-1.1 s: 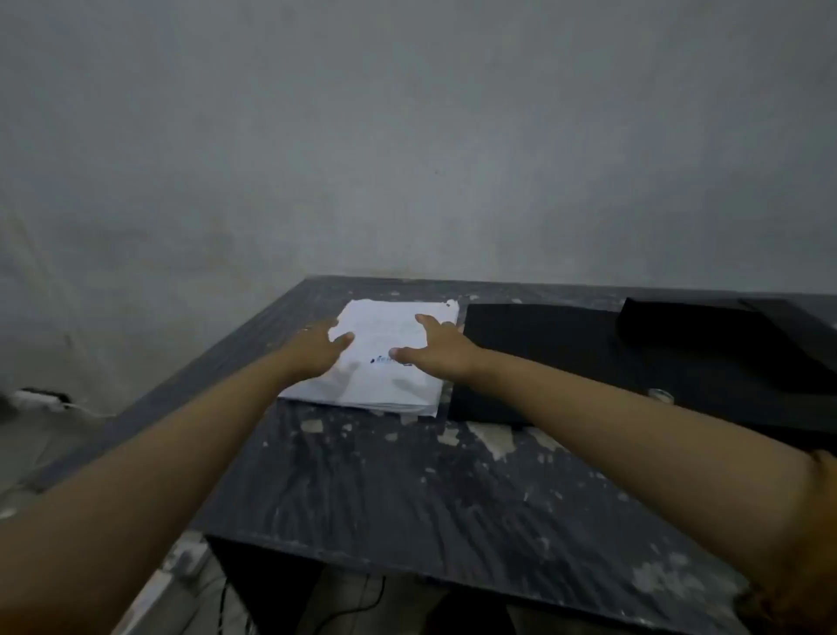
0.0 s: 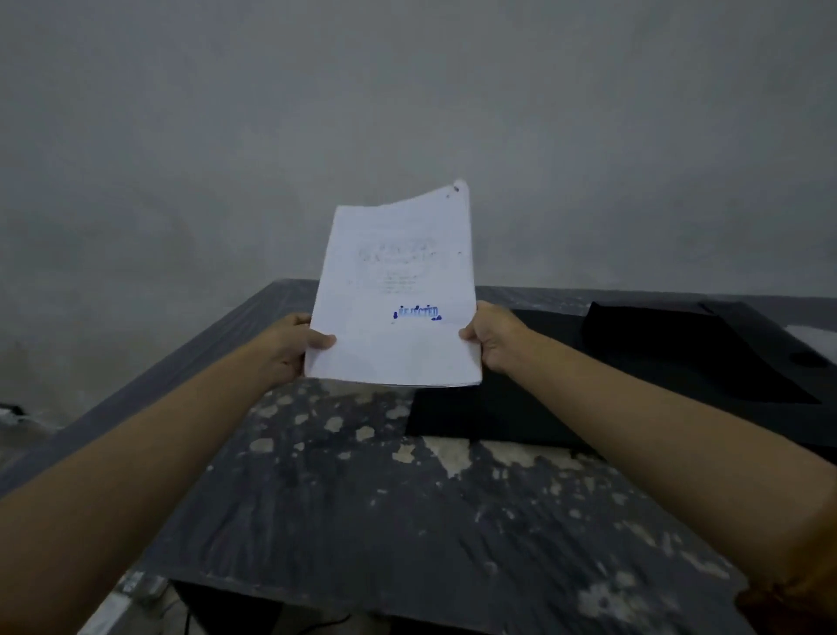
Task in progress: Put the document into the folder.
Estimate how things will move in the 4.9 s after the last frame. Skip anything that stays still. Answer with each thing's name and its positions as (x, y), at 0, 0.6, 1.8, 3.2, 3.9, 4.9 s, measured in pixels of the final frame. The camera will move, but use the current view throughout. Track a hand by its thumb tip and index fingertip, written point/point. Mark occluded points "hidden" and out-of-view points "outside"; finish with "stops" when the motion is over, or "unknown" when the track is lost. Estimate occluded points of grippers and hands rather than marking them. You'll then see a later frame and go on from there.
white stapled paper document: (398, 291) (519, 270) (511, 371) (644, 375) (715, 371) (706, 363)
left hand: (334, 342)/(327, 326) (458, 280)/(445, 256) (434, 376)/(434, 362) (573, 359)/(578, 359) (629, 368)/(637, 363) (507, 390)/(488, 357)
right hand: (473, 341)/(455, 314) (581, 303)/(576, 279) (586, 364)/(577, 355) (747, 366)/(742, 340) (767, 371)/(765, 346) (552, 404)/(527, 378)

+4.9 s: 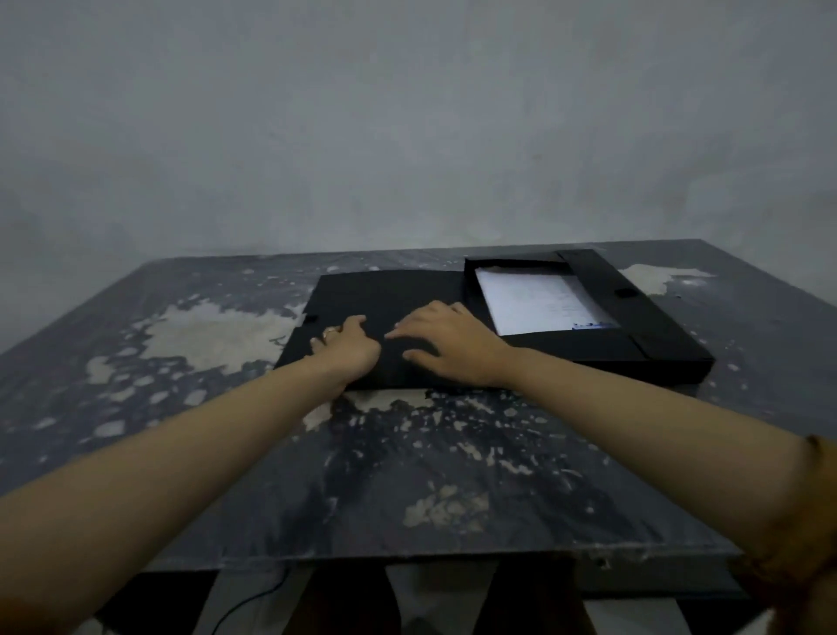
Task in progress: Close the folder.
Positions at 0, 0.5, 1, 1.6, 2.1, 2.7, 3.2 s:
black box folder: (510, 321) (504, 319) (501, 314) (549, 306) (590, 289) (582, 305) (568, 310)
left hand: (371, 345)/(358, 316) (281, 362)/(286, 350) (240, 310)/(244, 295) (481, 274)/(481, 253) (547, 344)/(552, 311) (564, 342)/(555, 339) (550, 307)/(520, 283)
right hand: (403, 351)/(384, 331) (402, 369)/(362, 383) (383, 322)/(377, 334) (496, 237)/(503, 252) (625, 291)/(615, 292) (637, 337)/(619, 334) (597, 301)/(615, 281)

